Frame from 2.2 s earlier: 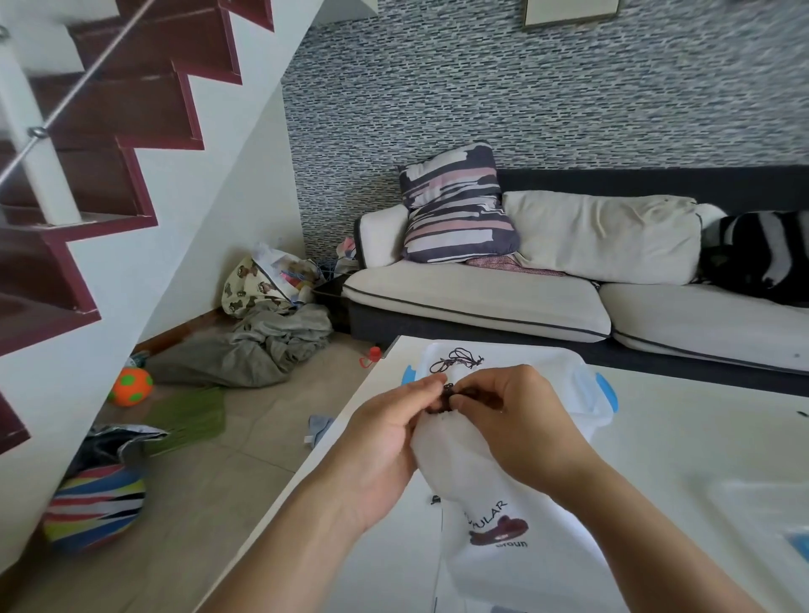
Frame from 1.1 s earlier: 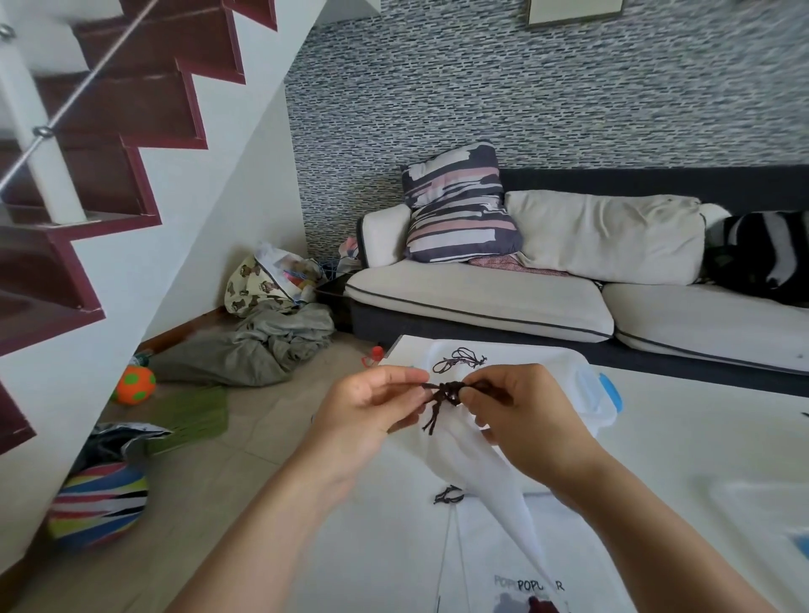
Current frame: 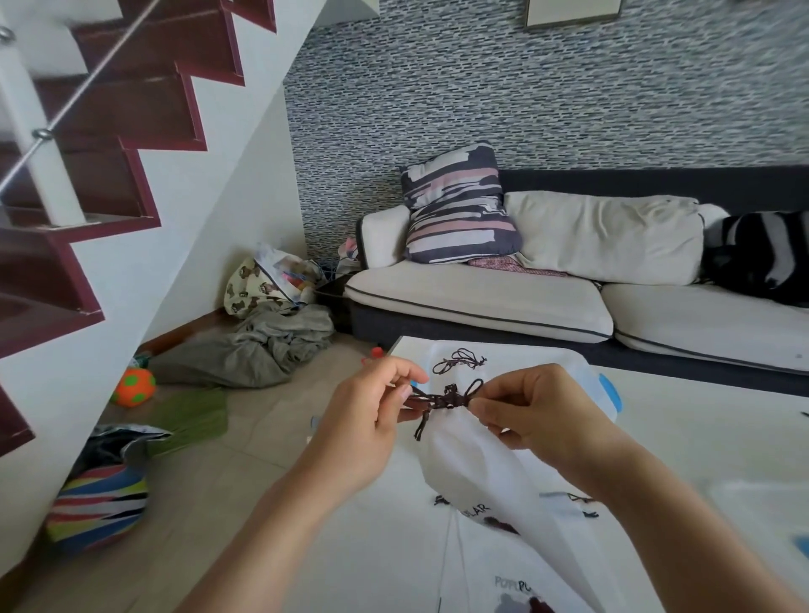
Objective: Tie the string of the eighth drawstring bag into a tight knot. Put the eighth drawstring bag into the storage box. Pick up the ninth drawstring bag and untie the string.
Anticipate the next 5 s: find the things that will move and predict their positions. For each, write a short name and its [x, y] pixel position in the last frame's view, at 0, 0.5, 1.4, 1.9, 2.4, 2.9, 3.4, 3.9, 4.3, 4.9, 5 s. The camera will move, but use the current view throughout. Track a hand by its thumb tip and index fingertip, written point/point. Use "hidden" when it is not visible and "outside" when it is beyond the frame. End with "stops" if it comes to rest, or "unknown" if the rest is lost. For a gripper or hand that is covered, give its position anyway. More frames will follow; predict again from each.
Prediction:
white drawstring bag with bear print: [496, 493] [489, 496] [485, 486] [477, 447] [514, 355] [513, 401] [526, 388] hidden hidden hidden hidden
white drawstring bag with bear print: [518, 586] [518, 586] [518, 586] [518, 586] [518, 586] [518, 586] outside [457, 564] [453, 519] [458, 457] [461, 464]
left hand: [397, 382]/[421, 380] [403, 394]/[428, 402] [387, 381]/[415, 393] [475, 411]/[466, 393] [432, 379]/[433, 363] [453, 467]/[444, 447] [452, 496]/[435, 478] [435, 404]/[431, 423] [392, 351]/[378, 402] [313, 343]/[323, 344] [327, 328]/[340, 352]
right hand: [472, 409]/[468, 414] [479, 418]/[488, 442] [474, 405]/[467, 419] [467, 388]/[462, 397] [522, 304]/[533, 328] [470, 370]/[504, 390] [502, 498]/[503, 498] [481, 424]/[498, 432] [549, 342]/[585, 381] [636, 340]/[664, 370] [610, 328]/[642, 361]

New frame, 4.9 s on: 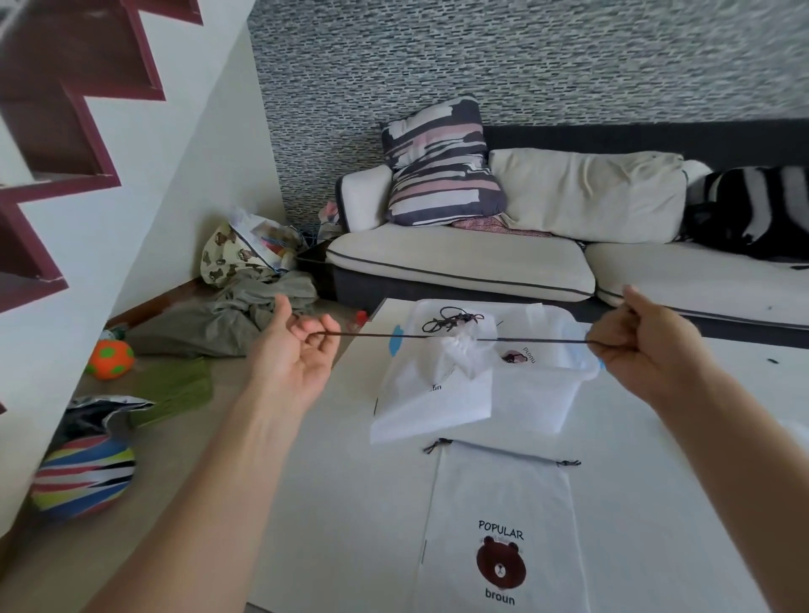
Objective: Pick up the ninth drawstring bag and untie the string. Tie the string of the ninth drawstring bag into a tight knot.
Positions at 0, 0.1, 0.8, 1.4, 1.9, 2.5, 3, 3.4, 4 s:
white drawstring bag with bear print: [432, 386] [431, 390] [595, 516] [565, 543] [583, 547] [592, 524] [504, 439] [523, 463] [514, 405]
left hand: [288, 299]/[298, 300] [302, 283]/[316, 307] [506, 334]/[518, 322] [494, 329]/[516, 336] [482, 319]/[509, 326] [467, 293]/[512, 320] [401, 312]/[402, 323] [455, 426]/[425, 426] [461, 328]/[461, 376]
right hand: [619, 288]/[645, 316] [594, 276]/[625, 306] [516, 285]/[512, 253] [508, 325]/[497, 326] [481, 388]/[486, 391] [490, 334]/[494, 341] [499, 353]/[495, 357] [484, 454]/[496, 435] [488, 391]/[506, 417]

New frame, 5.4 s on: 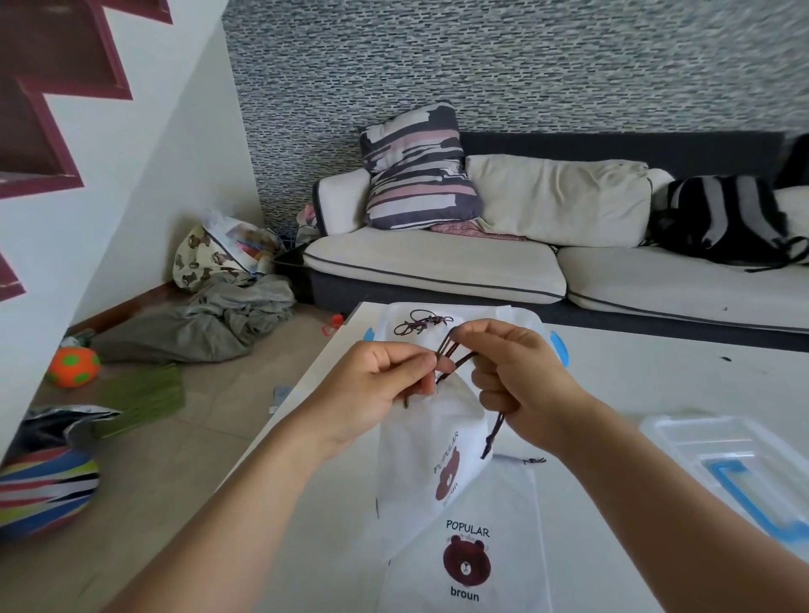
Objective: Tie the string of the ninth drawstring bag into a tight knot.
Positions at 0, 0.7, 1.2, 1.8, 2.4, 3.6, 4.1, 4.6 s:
white drawstring bag with bear print: [430, 455] [416, 447] [442, 468] [451, 419] [431, 432] [435, 415] [475, 484] [509, 479]
left hand: [431, 357]/[435, 389] [435, 354]/[450, 353] [458, 355]/[471, 371] [416, 328]/[444, 333] [427, 325]/[470, 341] [450, 333]/[461, 327] [462, 343]/[474, 334] [457, 348]/[472, 343]
right hand: [457, 339]/[459, 346] [444, 349]/[462, 379] [453, 331]/[456, 354] [476, 330]/[472, 332] [461, 350]/[457, 359] [453, 367]/[455, 361] [454, 388]/[442, 383] [458, 373]/[456, 376]

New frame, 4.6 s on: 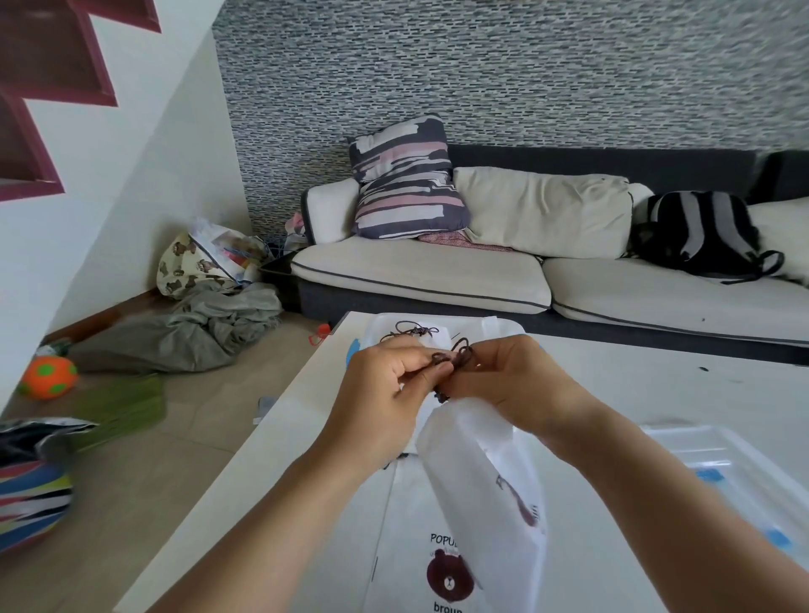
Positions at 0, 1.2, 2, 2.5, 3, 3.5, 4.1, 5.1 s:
white drawstring bag with bear print: [490, 493] [472, 513] [449, 515] [454, 463] [461, 465] [472, 465] [463, 437] [478, 471]
left hand: [440, 360]/[455, 356] [452, 375]/[467, 370] [453, 366]/[473, 361] [445, 365]/[462, 359] [437, 366]/[456, 356] [421, 350]/[435, 343] [436, 365]/[452, 354] [426, 354]/[443, 333]
right hand: [441, 386]/[439, 389] [446, 416]/[440, 416] [466, 378]/[421, 388] [458, 385]/[468, 384] [454, 369]/[447, 372] [431, 370]/[428, 373] [433, 407]/[428, 374] [453, 357]/[435, 348]

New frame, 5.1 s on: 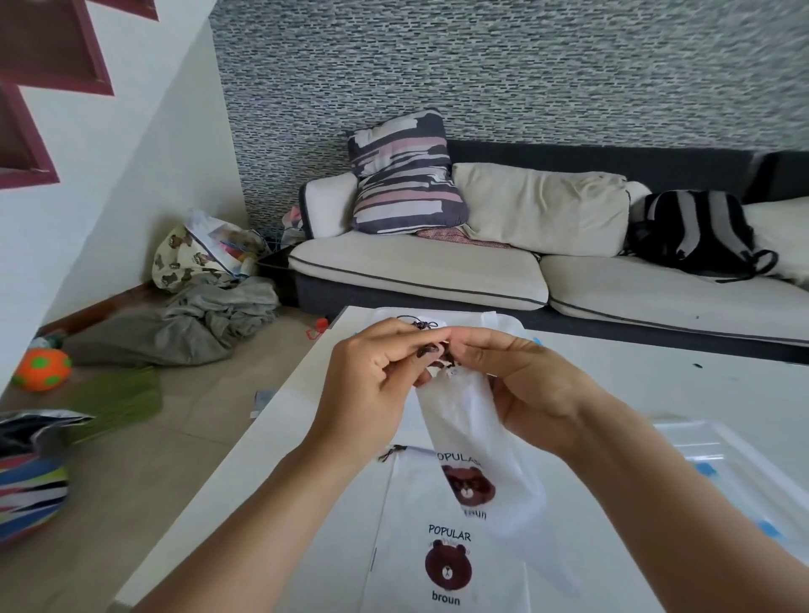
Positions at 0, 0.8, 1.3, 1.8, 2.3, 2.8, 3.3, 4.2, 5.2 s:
white drawstring bag with bear print: [478, 461] [463, 471] [462, 473] [470, 444] [467, 465] [503, 459] [490, 476] [457, 471] [468, 460]
left hand: [428, 346]/[445, 326] [421, 334]/[438, 324] [428, 351]/[443, 351] [419, 348]/[430, 321] [451, 361]/[450, 380] [442, 363]/[451, 361] [435, 367]/[444, 361] [417, 358]/[424, 348] [433, 363]/[446, 359]
right hand: [455, 349]/[436, 341] [457, 321]/[433, 305] [438, 363]/[426, 365] [460, 350]/[441, 361] [444, 346]/[437, 359] [452, 348]/[442, 368] [447, 354]/[446, 374] [448, 356]/[443, 374] [450, 358]/[449, 374]

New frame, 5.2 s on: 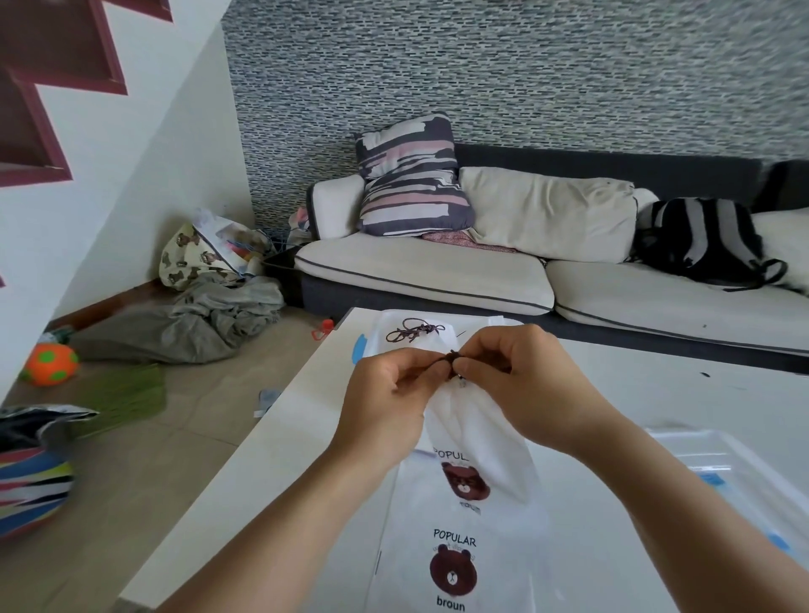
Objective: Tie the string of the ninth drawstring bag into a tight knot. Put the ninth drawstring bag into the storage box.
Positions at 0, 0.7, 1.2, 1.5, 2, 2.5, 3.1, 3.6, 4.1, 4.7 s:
white drawstring bag with bear print: [478, 465] [490, 428] [471, 442] [468, 444] [538, 460] [463, 384] [462, 343] [446, 354] [465, 354] hidden
white drawstring bag with bear print: [450, 559] [450, 559] [450, 559] [450, 559] [450, 559] [450, 559] [450, 559] [450, 559] [450, 563] [463, 460]
left hand: [443, 366]/[457, 362] [448, 360]/[457, 376] [431, 384]/[423, 360] [419, 380]/[436, 373] [395, 363]/[410, 367] [402, 348]/[421, 345] [406, 394]/[406, 360] [410, 394]/[408, 357] [416, 443]/[398, 429] [393, 327]/[406, 331]
right hand: [460, 361]/[460, 378] [452, 356]/[445, 366] [448, 367]/[441, 375] [456, 366]/[448, 363] [497, 357]/[488, 344] [428, 419]/[460, 341] [406, 354]/[414, 345] [431, 379]/[452, 380] [476, 472]/[484, 463] [501, 336]/[502, 361]

